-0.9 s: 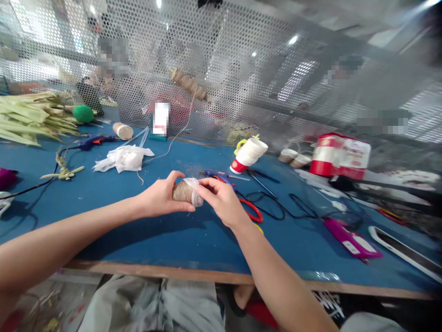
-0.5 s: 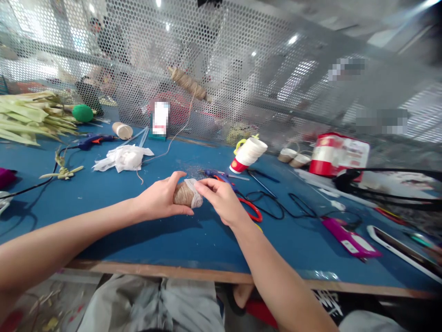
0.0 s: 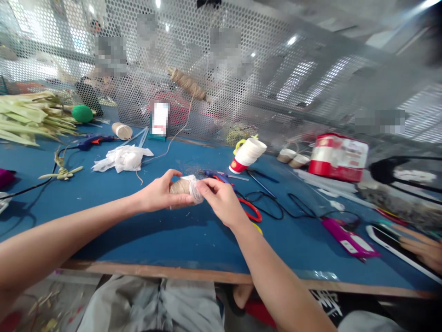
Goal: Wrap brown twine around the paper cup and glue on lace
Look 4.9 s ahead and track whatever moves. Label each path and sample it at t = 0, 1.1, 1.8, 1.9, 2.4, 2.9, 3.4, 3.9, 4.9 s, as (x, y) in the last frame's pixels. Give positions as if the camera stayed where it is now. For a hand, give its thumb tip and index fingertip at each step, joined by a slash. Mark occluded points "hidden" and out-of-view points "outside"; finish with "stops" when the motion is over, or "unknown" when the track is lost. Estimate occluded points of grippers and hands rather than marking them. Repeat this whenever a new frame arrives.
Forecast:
twine-wrapped paper cup: (184, 189) (183, 187) (185, 191) (185, 191) (184, 191) (187, 201) (189, 204) (180, 187) (179, 186)
white lace strip: (194, 189) (194, 185) (194, 189) (194, 190) (195, 190) (198, 201) (199, 204) (184, 197) (188, 203)
left hand: (194, 197)/(183, 177) (193, 193)/(182, 172) (192, 211)/(187, 168) (192, 213)/(189, 170) (189, 208)/(186, 166) (185, 208)/(197, 186) (184, 203)/(196, 192) (187, 202)/(180, 177) (189, 189)/(182, 178)
right hand: (197, 182)/(193, 188) (199, 183)/(194, 184) (195, 186)/(191, 187) (195, 187)/(193, 188) (203, 177)/(201, 178) (197, 181)/(192, 179) (197, 184)/(197, 187) (190, 211)/(192, 212) (192, 190)/(189, 192)

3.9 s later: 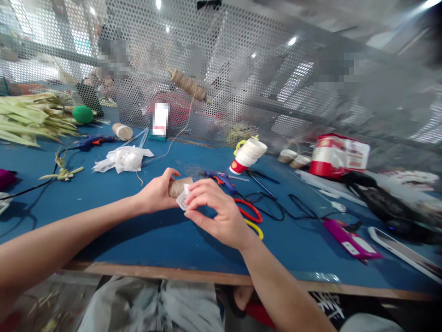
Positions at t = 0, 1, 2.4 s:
twine-wrapped paper cup: (180, 188) (179, 187) (175, 176)
blue hot glue gun: (219, 178) (219, 178) (229, 173)
left hand: (187, 203)/(180, 178) (188, 189)/(182, 178) (182, 189)/(178, 173)
right hand: (189, 212)/(192, 213) (192, 191)/(189, 193) (222, 182)/(219, 184)

